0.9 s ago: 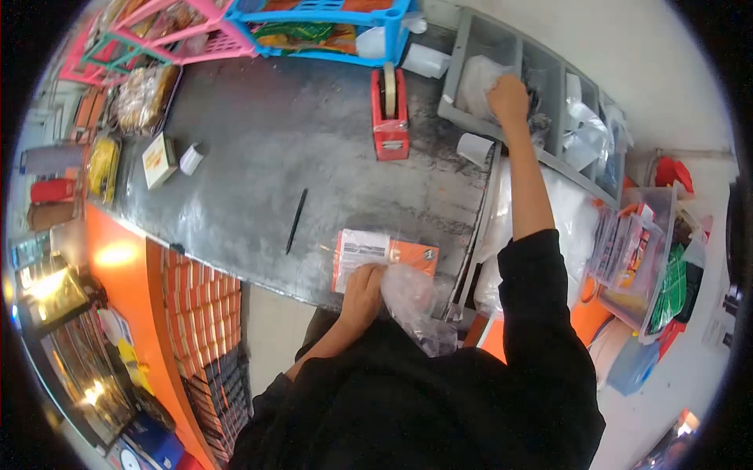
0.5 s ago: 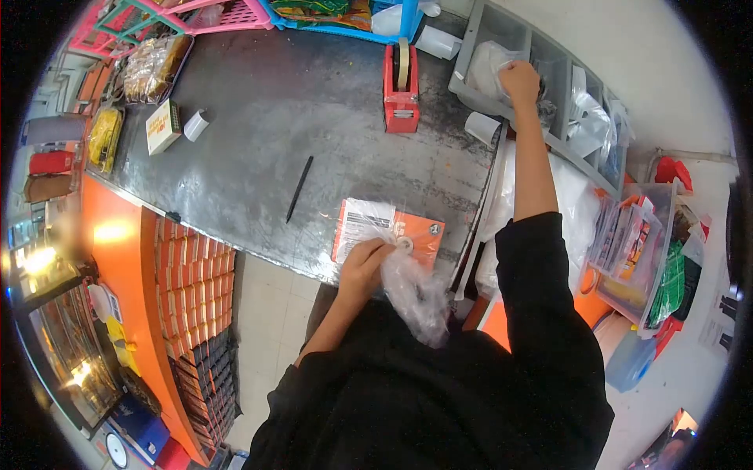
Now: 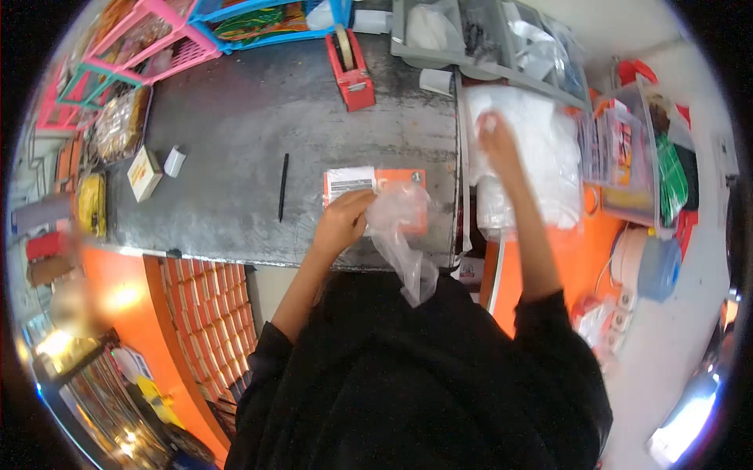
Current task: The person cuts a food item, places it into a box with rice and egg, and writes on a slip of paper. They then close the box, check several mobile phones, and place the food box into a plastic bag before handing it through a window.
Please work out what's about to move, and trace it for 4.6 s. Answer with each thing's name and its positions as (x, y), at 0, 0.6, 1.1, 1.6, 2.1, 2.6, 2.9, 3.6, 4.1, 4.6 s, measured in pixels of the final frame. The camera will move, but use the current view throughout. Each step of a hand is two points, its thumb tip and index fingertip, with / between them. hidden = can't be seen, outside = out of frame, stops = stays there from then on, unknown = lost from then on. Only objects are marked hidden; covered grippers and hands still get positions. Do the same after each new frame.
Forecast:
orange food box in clear plastic bag: (375, 200) (377, 180) (380, 172) (387, 175) (387, 177) (375, 190) (374, 189) (637, 428) (674, 418) hidden
left hand: (363, 211)/(374, 198) (369, 173)/(373, 169) (370, 183)/(369, 173) (372, 178)/(369, 170) (373, 181)/(367, 170) (367, 207)/(375, 192) (363, 210)/(369, 193) (611, 384)/(635, 371) (566, 292)/(577, 270) (499, 295)/(507, 270)
right hand: (474, 127)/(473, 118) (380, 189)/(384, 185) (380, 190)/(387, 182) (379, 182)/(381, 190) (377, 183)/(380, 187) (397, 203)/(403, 191) (397, 204)/(406, 192) (628, 452)/(634, 438) unknown

